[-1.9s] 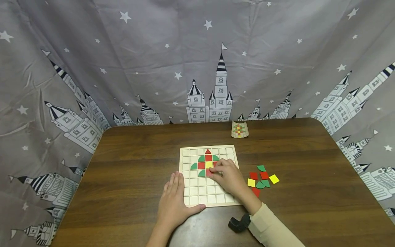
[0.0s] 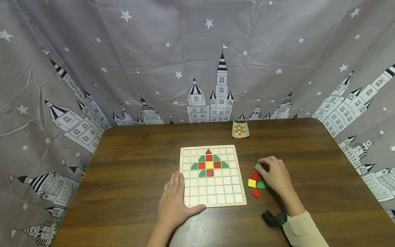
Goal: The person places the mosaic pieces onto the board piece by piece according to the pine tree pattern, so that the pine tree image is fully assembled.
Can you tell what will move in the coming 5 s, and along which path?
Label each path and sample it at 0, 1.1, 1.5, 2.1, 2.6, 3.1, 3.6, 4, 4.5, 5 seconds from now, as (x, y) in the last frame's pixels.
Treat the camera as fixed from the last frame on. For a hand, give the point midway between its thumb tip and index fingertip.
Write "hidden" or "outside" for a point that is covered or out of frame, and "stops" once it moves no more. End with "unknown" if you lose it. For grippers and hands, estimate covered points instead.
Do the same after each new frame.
green quarter-circle mosaic tile: (259, 165) (219, 169) (218, 171) stops
green quarter-circle mosaic tile: (260, 185) (260, 185) (260, 185) (260, 185) (260, 185) (260, 185) (260, 185) (260, 185) (259, 182) (257, 177)
right hand: (249, 164) (209, 170) (207, 172) (207, 172) (207, 173) (210, 171) (241, 174) (253, 183) (249, 183) (245, 177)

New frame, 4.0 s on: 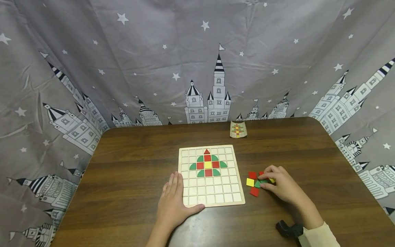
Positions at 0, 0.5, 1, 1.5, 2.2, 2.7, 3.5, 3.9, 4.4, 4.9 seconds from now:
green quarter-circle mosaic tile: (258, 185) (256, 182) (255, 176) (234, 172) (205, 177) (202, 177) (199, 178) (196, 180) stops
right hand: (251, 182) (247, 182) (243, 177) (225, 173) (194, 178) (191, 179) (188, 180) (186, 182) stops

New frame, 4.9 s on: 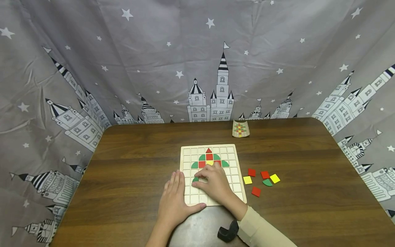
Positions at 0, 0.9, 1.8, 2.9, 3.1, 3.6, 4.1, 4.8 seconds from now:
red square mosaic tile: (252, 172) (252, 172) (252, 172) (252, 170) (251, 169) (223, 170) (203, 178) (203, 180)
right hand: (186, 180) (186, 180) (202, 175) (241, 171) (240, 170) (213, 171) (192, 180) (193, 181)

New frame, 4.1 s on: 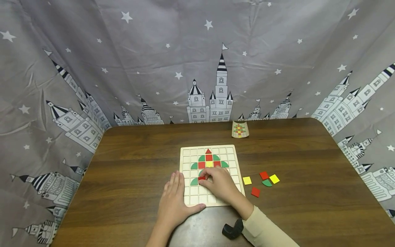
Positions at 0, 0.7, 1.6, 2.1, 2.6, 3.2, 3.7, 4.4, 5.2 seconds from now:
yellow square mosaic tile: (274, 179) (274, 179) (274, 179) (274, 179) (274, 179) (275, 179) (270, 175) (232, 171) (211, 180)
right hand: (192, 180) (192, 182) (192, 182) (201, 179) (243, 173) (265, 179) (261, 175) (224, 172) (202, 180)

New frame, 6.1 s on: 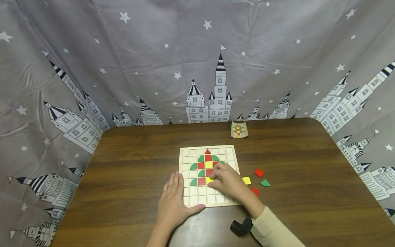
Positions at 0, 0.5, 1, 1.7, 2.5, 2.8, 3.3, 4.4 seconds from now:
red square mosaic tile: (259, 173) (259, 173) (259, 173) (260, 171) (256, 168) (243, 165) (219, 175) (218, 177)
right hand: (201, 182) (202, 183) (217, 170) (250, 171) (244, 168) (230, 167) (208, 176) (206, 177)

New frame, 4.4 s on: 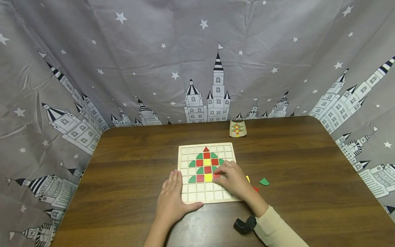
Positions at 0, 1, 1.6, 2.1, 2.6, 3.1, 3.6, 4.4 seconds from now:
green quarter-circle mosaic tile: (264, 182) (264, 182) (263, 180) (261, 178) (258, 173) (250, 169) (226, 173) (224, 176)
right hand: (205, 177) (217, 169) (252, 174) (251, 179) (248, 172) (239, 170) (215, 174) (213, 176)

